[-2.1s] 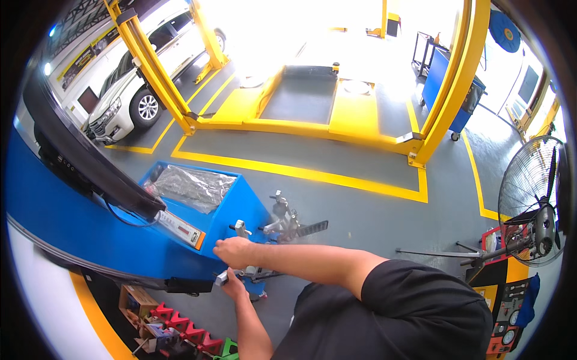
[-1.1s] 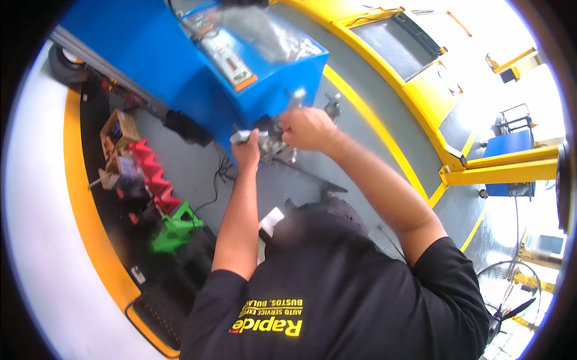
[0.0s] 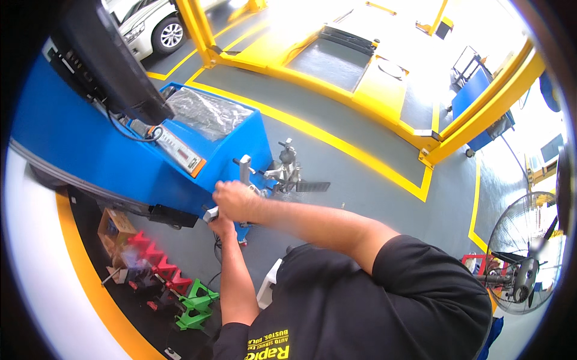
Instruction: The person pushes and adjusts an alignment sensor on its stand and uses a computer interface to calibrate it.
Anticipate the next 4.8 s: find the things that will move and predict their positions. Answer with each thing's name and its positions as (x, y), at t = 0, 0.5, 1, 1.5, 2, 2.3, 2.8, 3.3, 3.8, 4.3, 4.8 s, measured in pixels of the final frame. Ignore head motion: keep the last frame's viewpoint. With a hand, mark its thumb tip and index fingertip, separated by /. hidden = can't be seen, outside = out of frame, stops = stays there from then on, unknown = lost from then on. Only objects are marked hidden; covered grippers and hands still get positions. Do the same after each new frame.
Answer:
silver wheel alignment clamp with black knob: (239, 199) (245, 200) (240, 201) (243, 202) (214, 206) (237, 202) (235, 204) (237, 204) (240, 202) (242, 200) (240, 205)
left hand: (219, 205)/(217, 205) (221, 205)/(219, 206) (221, 206)/(218, 208) (226, 205)/(225, 208) (198, 216)/(200, 208) (217, 205)/(215, 207) (217, 204)/(215, 205) (223, 208)/(221, 204) (224, 207)/(223, 208) (226, 204)/(225, 204) (226, 203)/(226, 204)
right hand: (226, 208)/(225, 202) (236, 193)/(238, 189) (229, 211)/(233, 209) (252, 199)/(253, 197) (202, 230)/(204, 223) (242, 202)/(238, 192) (232, 199)/(231, 194) (235, 220)/(229, 219) (245, 212)/(243, 210) (249, 188)/(241, 188) (239, 210)/(232, 213)

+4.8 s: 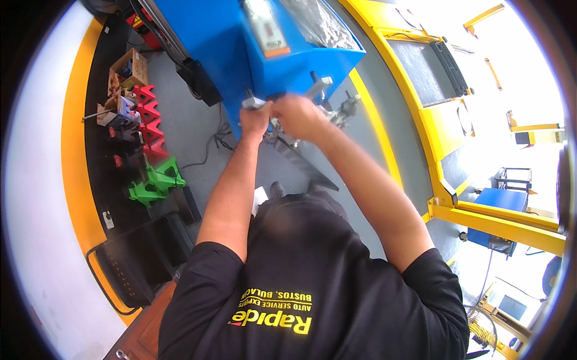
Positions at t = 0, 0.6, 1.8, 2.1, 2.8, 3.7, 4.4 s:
silver wheel alignment clamp with black knob: (343, 111) (343, 111) (343, 111) (343, 111) (330, 113) (337, 114) (337, 112)
left hand: (270, 103)/(267, 104) (262, 109)/(235, 99) (347, 123)/(340, 120) (330, 115)/(322, 118) (310, 116)/(300, 114) (317, 116)/(308, 114) (317, 116)/(309, 113)
right hand: (286, 118)/(275, 116) (365, 240)/(367, 241) (366, 159)/(364, 155) (354, 111)/(353, 106) (346, 112)/(343, 109) (335, 125)/(332, 121) (343, 106)/(340, 100)

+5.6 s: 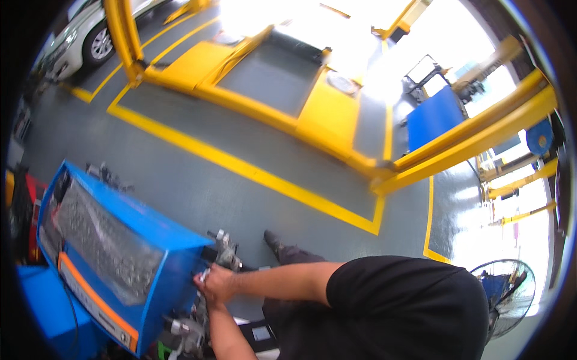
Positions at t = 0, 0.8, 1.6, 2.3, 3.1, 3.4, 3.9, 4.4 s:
silver wheel alignment clamp with black knob: (219, 261) (224, 257) (218, 261) (221, 262) (239, 247) (230, 251) (218, 258) (216, 270)
left hand: (208, 274)/(202, 275) (213, 264)/(206, 264) (214, 264)/(209, 267) (210, 270)/(203, 272) (234, 270)/(210, 264) (226, 269)/(224, 278) (209, 273)/(200, 278) (211, 266)/(205, 265)
right hand: (223, 294)/(216, 285) (233, 274)/(230, 268) (226, 284)/(221, 278) (243, 282)/(237, 278) (251, 274)/(245, 267) (233, 268)/(223, 257) (222, 276)/(221, 264) (222, 271)/(221, 261)

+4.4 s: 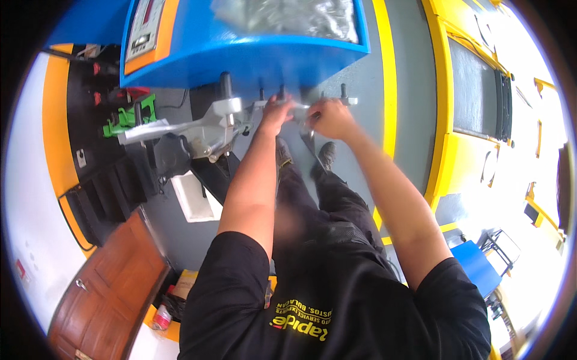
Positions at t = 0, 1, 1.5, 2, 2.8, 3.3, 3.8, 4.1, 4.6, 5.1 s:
right hand: (310, 120)/(316, 112) (310, 110)/(325, 106) (307, 123)/(315, 111) (312, 125)/(320, 112) (303, 110)/(310, 106) (297, 110)/(304, 105) (294, 121)/(293, 114) (292, 117)/(298, 114) (301, 122)/(298, 119) (297, 115)/(297, 112)

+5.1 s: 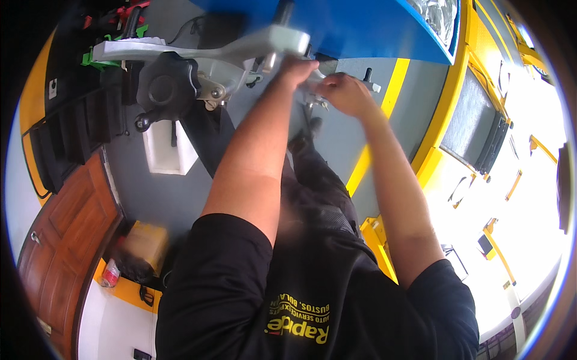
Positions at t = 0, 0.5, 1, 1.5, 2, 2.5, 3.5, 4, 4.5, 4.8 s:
silver wheel alignment clamp with black knob: (188, 76) (188, 76) (188, 76) (188, 76) (188, 76) (188, 76) (195, 74) (195, 71) (196, 74) (201, 72)
small black pin sleeve: (283, 13) (283, 13) (283, 13) (283, 13) (283, 13) (283, 13) (294, 24) (287, 15) (281, 12) (290, 6)
left hand: (313, 63)/(308, 61) (315, 64)/(309, 61) (312, 63)/(306, 61) (312, 65)/(308, 60) (304, 66)/(297, 60) (299, 145)/(285, 123) (129, 28)/(132, 17) (179, 30)/(176, 27) (178, 35)/(178, 29) (181, 39)/(183, 29)
right hand: (320, 83)/(318, 79) (330, 86)/(341, 84) (324, 86)/(327, 83) (329, 83)/(326, 74) (322, 110)/(314, 91) (381, 164)/(379, 158) (308, 21)/(284, 21) (302, 9)/(285, 15) (287, 7)/(271, 12) outside/(290, 7)

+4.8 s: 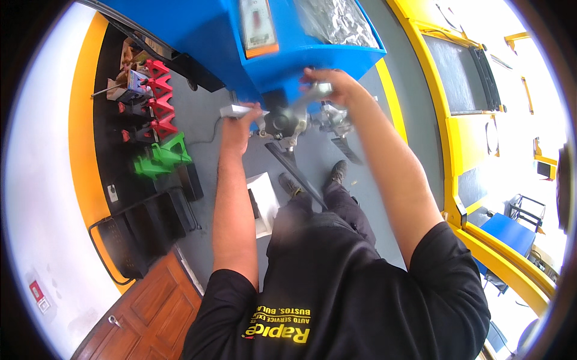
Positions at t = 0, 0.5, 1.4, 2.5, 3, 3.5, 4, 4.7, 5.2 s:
small black pin sleeve: (309, 74) (319, 77) (309, 76) (343, 39) (285, 35) stops
left hand: (258, 110)/(254, 106) (287, 117)/(269, 95) (315, 103)/(314, 110) (332, 125)/(309, 113) (231, 101)/(237, 104) (229, 101)/(237, 105) (234, 90)/(241, 93) (229, 92)/(235, 94) (227, 92)/(231, 97)
right hand: (307, 69)/(305, 75) (314, 78)/(310, 78) (306, 74)/(301, 80) (330, 38)/(339, 31) (290, 50)/(291, 39) (247, 114)/(249, 102) (247, 119)/(253, 106) (228, 150)/(239, 138) (231, 122)/(233, 126)

